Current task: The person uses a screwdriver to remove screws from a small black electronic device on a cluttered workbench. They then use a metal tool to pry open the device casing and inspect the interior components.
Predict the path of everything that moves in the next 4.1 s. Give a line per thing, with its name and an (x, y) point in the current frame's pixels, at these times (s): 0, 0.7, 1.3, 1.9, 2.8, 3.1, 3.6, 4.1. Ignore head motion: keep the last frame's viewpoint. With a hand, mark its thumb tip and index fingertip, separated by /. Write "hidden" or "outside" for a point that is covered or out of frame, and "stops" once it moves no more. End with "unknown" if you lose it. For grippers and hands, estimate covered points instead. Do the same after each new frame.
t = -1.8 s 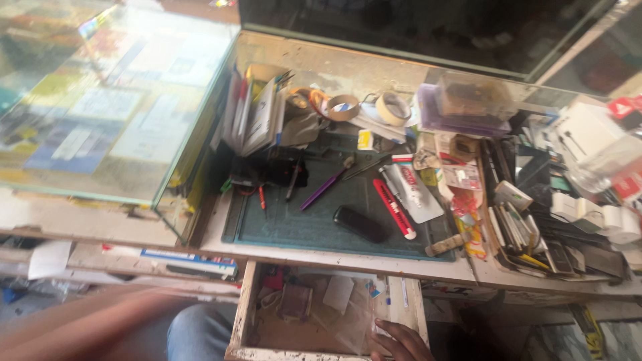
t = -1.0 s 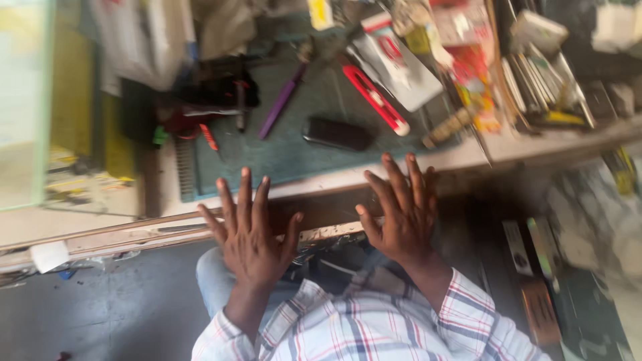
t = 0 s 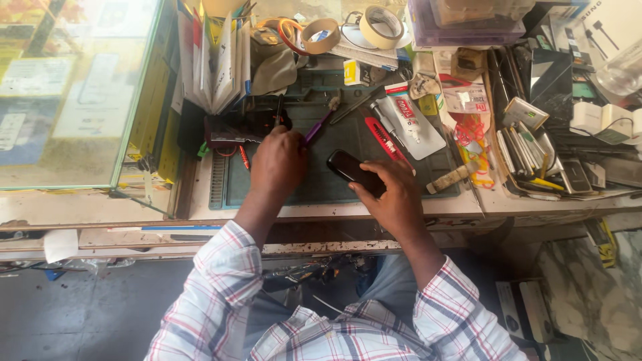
small black mobile phone: (356, 173) (357, 171) (323, 166) (326, 169) (327, 165) (319, 164) (310, 156) (310, 154)
black phone back cover: hidden hidden hidden hidden (335, 164) (340, 152) (366, 129) (351, 137)
purple-handled brush: (319, 123) (317, 86) (310, 86) stops
left hand: (300, 148)/(298, 142) (317, 106)/(306, 83) (324, 172)/(310, 128) (333, 168)/(322, 138) (338, 191)/(321, 136) (327, 188)/(310, 125) (317, 173)/(301, 122) (313, 168)/(312, 136)
right hand: (352, 185)/(364, 165) (354, 183)/(366, 163) (341, 199)/(338, 168) (344, 199)/(339, 170) (353, 191)/(348, 159) (361, 178)/(356, 156) (388, 135)/(389, 111) (389, 125)/(392, 104)

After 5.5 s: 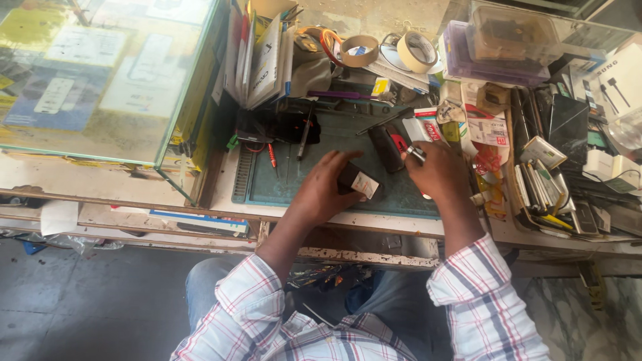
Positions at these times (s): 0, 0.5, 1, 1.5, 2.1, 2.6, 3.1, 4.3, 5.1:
red utility knife: (404, 152) (426, 152) (426, 196) (408, 218) (401, 216) (401, 217) (462, 152) (463, 161) (463, 161)
silver precision screwdriver: (415, 154) (433, 151) (445, 191) (430, 220) (425, 219) (427, 222) (482, 157) (411, 165) (394, 185)
phone battery with white label: (365, 185) (365, 186) (366, 187) (368, 188) (366, 188) (367, 188) (367, 188) (383, 155) (384, 155)
left hand: (360, 199)/(359, 153) (361, 199)/(358, 161) (361, 202)/(362, 164) (362, 203)/(359, 169) (363, 204)/(364, 173) (366, 199)/(366, 174) (366, 199)/(367, 174) (359, 200)/(365, 160) (358, 193)/(355, 151)
right hand: (403, 155)/(413, 147) (417, 154)/(429, 153) (433, 203)/(429, 184) (416, 235)/(410, 207) (409, 232)/(400, 205) (408, 232)/(402, 207) (468, 158)/(482, 142) (395, 160)/(405, 151) (375, 179)/(378, 180)

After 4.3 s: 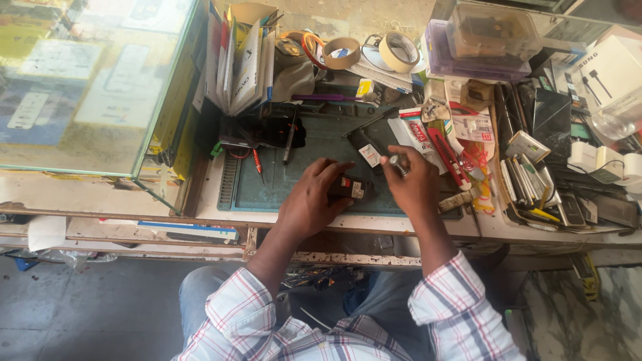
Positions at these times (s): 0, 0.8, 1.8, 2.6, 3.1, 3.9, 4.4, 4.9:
silver precision screwdriver: (398, 164) (382, 185) (373, 183) (366, 197) (410, 162) (398, 172) (424, 180) (417, 172)
small red SIM card: (346, 183) (346, 178) (347, 181) (374, 170) (389, 164) (376, 160) stops
left hand: (348, 202)/(351, 161) (346, 195)/(341, 153) (343, 196)/(342, 160) (325, 166)/(339, 157) (327, 168)/(339, 157) (339, 199)/(340, 151) (341, 203)/(342, 166) (327, 206)/(315, 177)
right hand: (383, 160)/(393, 151) (363, 180)/(366, 180) (355, 189)/(358, 179) (352, 195)/(351, 185) (387, 164)/(392, 166) (390, 172)/(386, 172) (436, 169)/(412, 164) (401, 174)/(413, 153)

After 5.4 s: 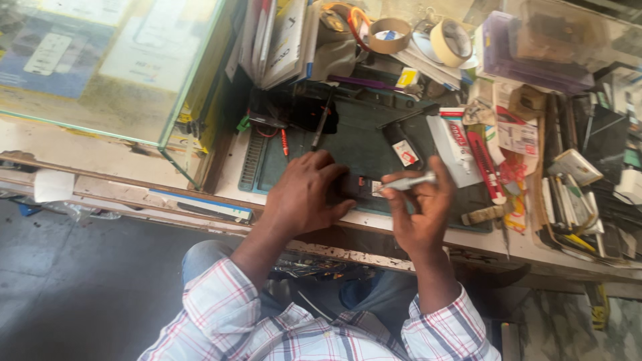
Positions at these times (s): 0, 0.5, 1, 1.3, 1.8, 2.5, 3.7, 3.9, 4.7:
small black mobile phone: (361, 187) (344, 187) (347, 187) (346, 188) (348, 190) (352, 190) (354, 193) (350, 194) (351, 189)
silver precision screwdriver: (407, 183) (366, 183) (362, 187) (362, 183) (353, 187) (353, 183) (355, 182) (353, 185) (357, 180)
left hand: (350, 205)/(344, 170) (348, 203)/(345, 175) (347, 203)/(344, 174) (347, 203)/(340, 185) (347, 203)/(341, 180) (347, 205)/(345, 173) (347, 210)/(344, 183) stops
right hand: (388, 192)/(433, 158) (353, 193)/(377, 162) (349, 194)/(366, 168) (353, 189)/(358, 163) (343, 197)/(354, 166) (339, 198)/(353, 157) (351, 192)/(351, 157) (360, 194)/(351, 152) (361, 185)/(354, 147)

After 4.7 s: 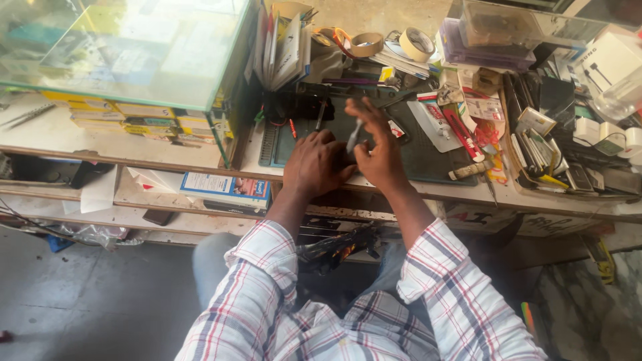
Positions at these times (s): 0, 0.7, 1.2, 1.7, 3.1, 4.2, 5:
silver precision screwdriver: (354, 137) (361, 132) (352, 135) (362, 136) (364, 131) (365, 136) (384, 124)
left hand: (351, 170)/(345, 149) (353, 165)/(347, 143) (349, 171)/(344, 146) (356, 172)/(355, 138) (355, 168)/(342, 154) (357, 169)/(341, 157) (359, 167)/(346, 145)
right hand: (358, 144)/(348, 109) (358, 144)/(352, 113) (351, 146)/(342, 119) (346, 144)/(349, 114) (355, 143)/(371, 102) (355, 149)/(365, 115) (370, 136)/(392, 100)

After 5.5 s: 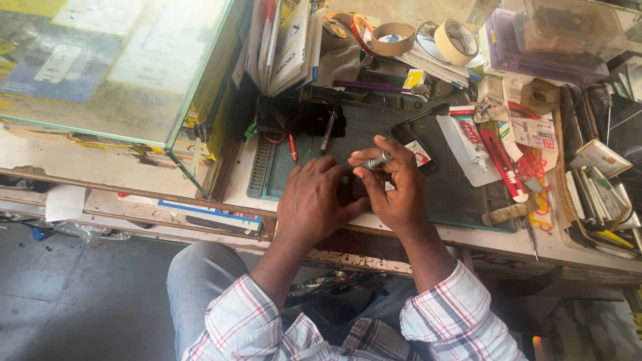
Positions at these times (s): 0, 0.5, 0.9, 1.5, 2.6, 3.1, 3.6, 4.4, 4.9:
silver precision screwdriver: (374, 162) (374, 159) (377, 157) (377, 157) (370, 151) (375, 150) (371, 149) (370, 152) (375, 149)
right hand: (358, 171)/(378, 137) (356, 167)/(378, 133) (357, 165)/(380, 129) (358, 165)/(379, 131) (357, 156)/(366, 122) (365, 157)/(371, 117) (367, 163)/(369, 119) (371, 161)/(375, 116) (368, 162)/(378, 117)

